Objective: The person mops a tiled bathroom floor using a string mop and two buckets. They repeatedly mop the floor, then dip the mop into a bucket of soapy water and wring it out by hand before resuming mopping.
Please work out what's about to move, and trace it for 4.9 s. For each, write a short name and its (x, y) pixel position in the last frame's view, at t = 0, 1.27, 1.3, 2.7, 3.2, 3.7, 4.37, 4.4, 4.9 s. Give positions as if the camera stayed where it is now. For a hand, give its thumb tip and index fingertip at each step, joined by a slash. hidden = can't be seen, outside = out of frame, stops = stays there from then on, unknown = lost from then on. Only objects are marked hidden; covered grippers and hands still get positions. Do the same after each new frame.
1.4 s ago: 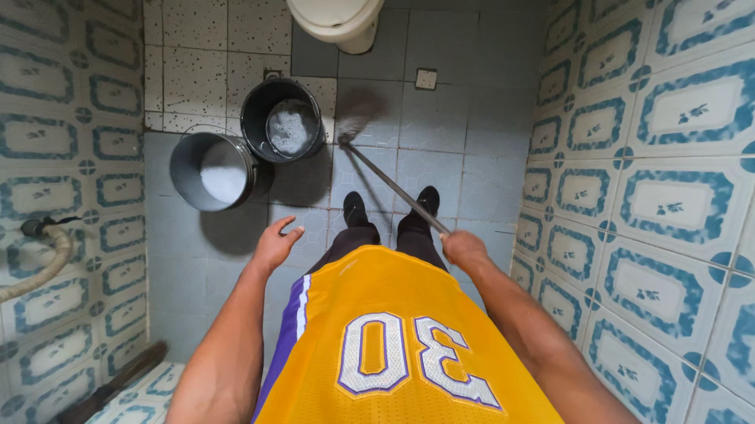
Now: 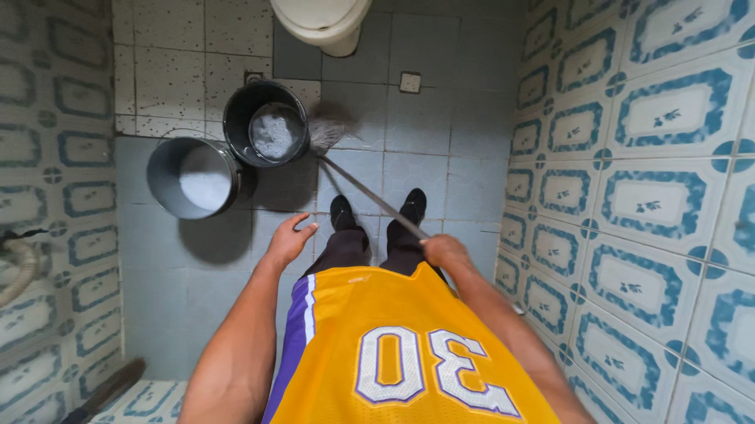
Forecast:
string mop with metal handle: (380, 203) (383, 206) (384, 204) (420, 192) (519, 239) (390, 187) (500, 173) (506, 176) (455, 218)
left hand: (315, 226)/(307, 214) (318, 223)/(309, 211) (317, 221)/(309, 210) (310, 189)/(315, 190) (315, 188)/(321, 189) (296, 208)/(301, 207) (312, 192)/(315, 192) (314, 189)/(318, 189) (302, 190)/(309, 191)
right hand: (425, 246)/(432, 251) (432, 249)/(441, 249) (436, 248)/(445, 250) (470, 255)/(477, 260) (513, 307)/(511, 307) (428, 253)/(436, 257) (517, 239)/(522, 256) (521, 245)/(524, 263) (473, 317)/(478, 321)

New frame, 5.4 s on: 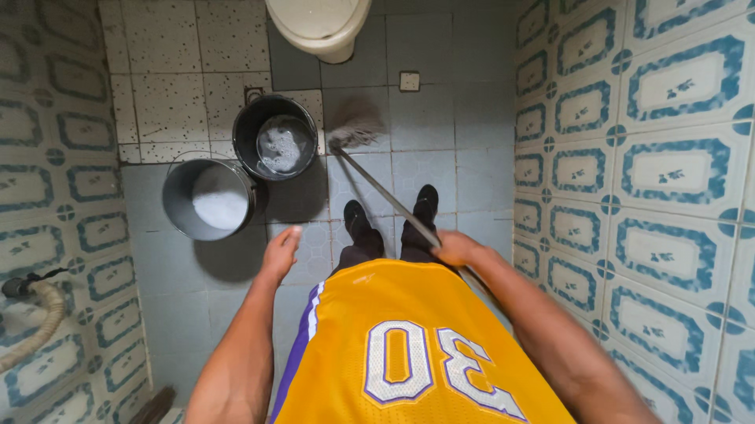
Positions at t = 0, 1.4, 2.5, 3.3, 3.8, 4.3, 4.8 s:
string mop with metal handle: (389, 197) (591, 260) (540, 281) (359, 305) (451, 296) (367, 307) (554, 283)
left hand: (301, 231)/(298, 227) (630, 308)/(618, 298) (557, 309)/(551, 303) (398, 306)/(392, 308) (486, 323)/(481, 313) (403, 307)/(399, 310) (549, 325)/(555, 319)
right hand: (437, 252)/(437, 239) (683, 326)/(670, 334) (568, 351)/(578, 365) (405, 381)/(423, 381) (494, 373)/(512, 388) (424, 373)/(440, 371) (586, 381)/(600, 390)

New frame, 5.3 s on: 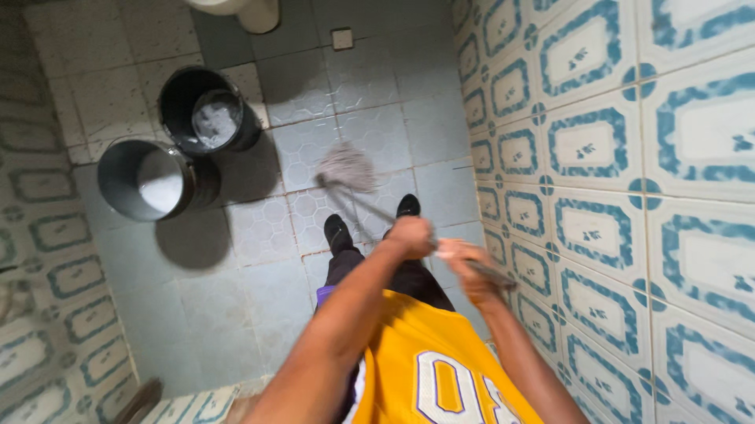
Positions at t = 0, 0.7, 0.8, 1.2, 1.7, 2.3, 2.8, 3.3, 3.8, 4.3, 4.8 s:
string mop with metal handle: (377, 213) (424, 156) (463, 150) (453, 166) (308, 221) (424, 173) (470, 203) (319, 211) (353, 197) (380, 206) (294, 206)
left hand: (429, 248)/(424, 244) (453, 201)/(450, 198) (481, 199)/(477, 193) (480, 212)/(481, 204) (353, 234)/(349, 231) (449, 214)/(449, 212) (509, 251)/(506, 240) (372, 238)/(370, 234) (400, 229)/(398, 225) (430, 240)/(426, 234) (343, 226)/(337, 223)
right hand: (448, 258)/(444, 261) (443, 224)/(459, 230) (466, 209)/(481, 221) (471, 224)/(490, 237) (347, 256)/(364, 258) (434, 241)/(447, 253) (518, 256)/(525, 272) (376, 257)/(381, 256) (385, 254)/(401, 262) (430, 251)/(440, 266) (336, 256)/(349, 252)

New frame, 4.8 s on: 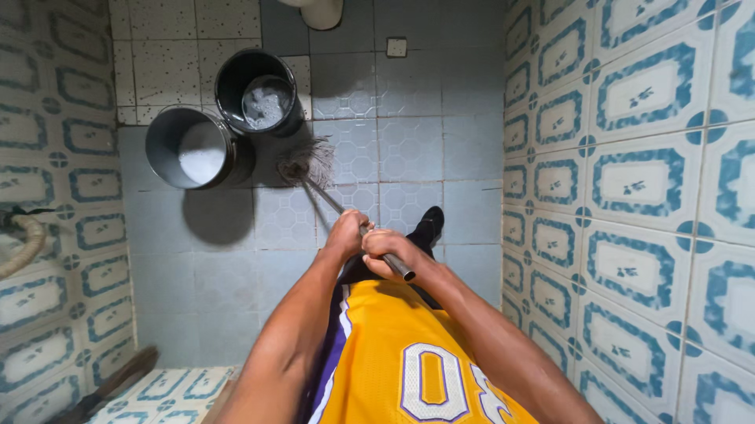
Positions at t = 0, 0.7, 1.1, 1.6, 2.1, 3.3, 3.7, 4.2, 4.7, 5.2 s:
string mop with metal handle: (334, 205) (513, 177) (446, 203) (401, 210) (338, 220) (231, 128) (204, 106) (228, 127) (220, 104) (183, 107)
left hand: (374, 232)/(368, 228) (535, 220)/(535, 212) (484, 229)/(481, 225) (458, 224)/(450, 224) (395, 239)/(395, 233) (173, 188)/(175, 185) (121, 181)/(126, 181) (170, 162)/(172, 164) (161, 136)/(163, 136) (160, 140)/(163, 139)
right hand: (369, 261)/(382, 259) (562, 229)/(567, 243) (512, 250)/(518, 247) (466, 231)/(466, 221) (411, 245)/(419, 242) (263, 125)/(268, 120) (224, 101)/(229, 101) (237, 123)/(242, 122) (195, 121)/(192, 114) (182, 109)/(200, 107)

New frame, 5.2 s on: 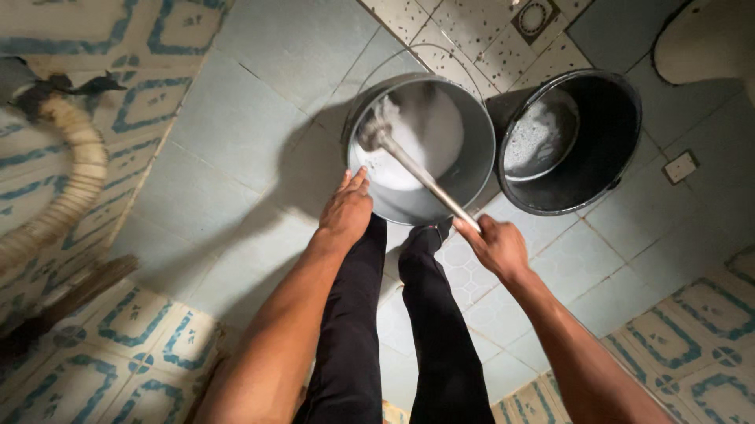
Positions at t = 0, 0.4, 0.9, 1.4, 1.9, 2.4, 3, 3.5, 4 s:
string mop with metal handle: (454, 207) (431, 165) (415, 150) (442, 172) (411, 137) (493, 231) (501, 286) (491, 301) (527, 348)
left hand: (363, 201)/(365, 190) (365, 197)/(367, 181) (372, 196)/(371, 192) (380, 110)/(386, 108) (397, 141)/(412, 150) (422, 151)/(422, 155) (403, 153)/(402, 148) (374, 146)/(377, 159) (424, 218)/(418, 211)
right hand: (454, 223)/(478, 239) (438, 183)/(441, 166) (413, 159)/(426, 162) (460, 184)/(472, 203) (385, 143)/(412, 140) (395, 193)/(423, 172) (399, 256)/(422, 216) (402, 269)/(428, 233) (409, 283)/(445, 255)

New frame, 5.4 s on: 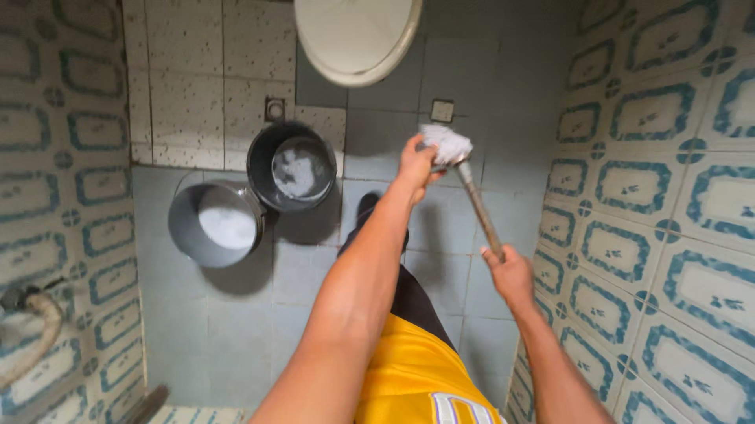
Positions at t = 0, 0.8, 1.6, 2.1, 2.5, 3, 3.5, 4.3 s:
string mop with metal handle: (481, 214) (563, 223) (660, 166) (704, 196) (550, 184) (525, 162) (718, 166) (525, 170)
left hand: (432, 149)/(419, 137) (438, 167)/(436, 165) (435, 208)/(428, 204) (503, 229)/(500, 202) (578, 222)/(558, 223) (543, 195)/(526, 202) (719, 233)/(713, 226) (537, 201)/(529, 199)
right hand: (482, 252)/(496, 260) (567, 268)/(561, 251) (680, 220)/(672, 213) outside (588, 254)/(603, 271) (564, 244)/(586, 252) outside (601, 234)/(627, 237)

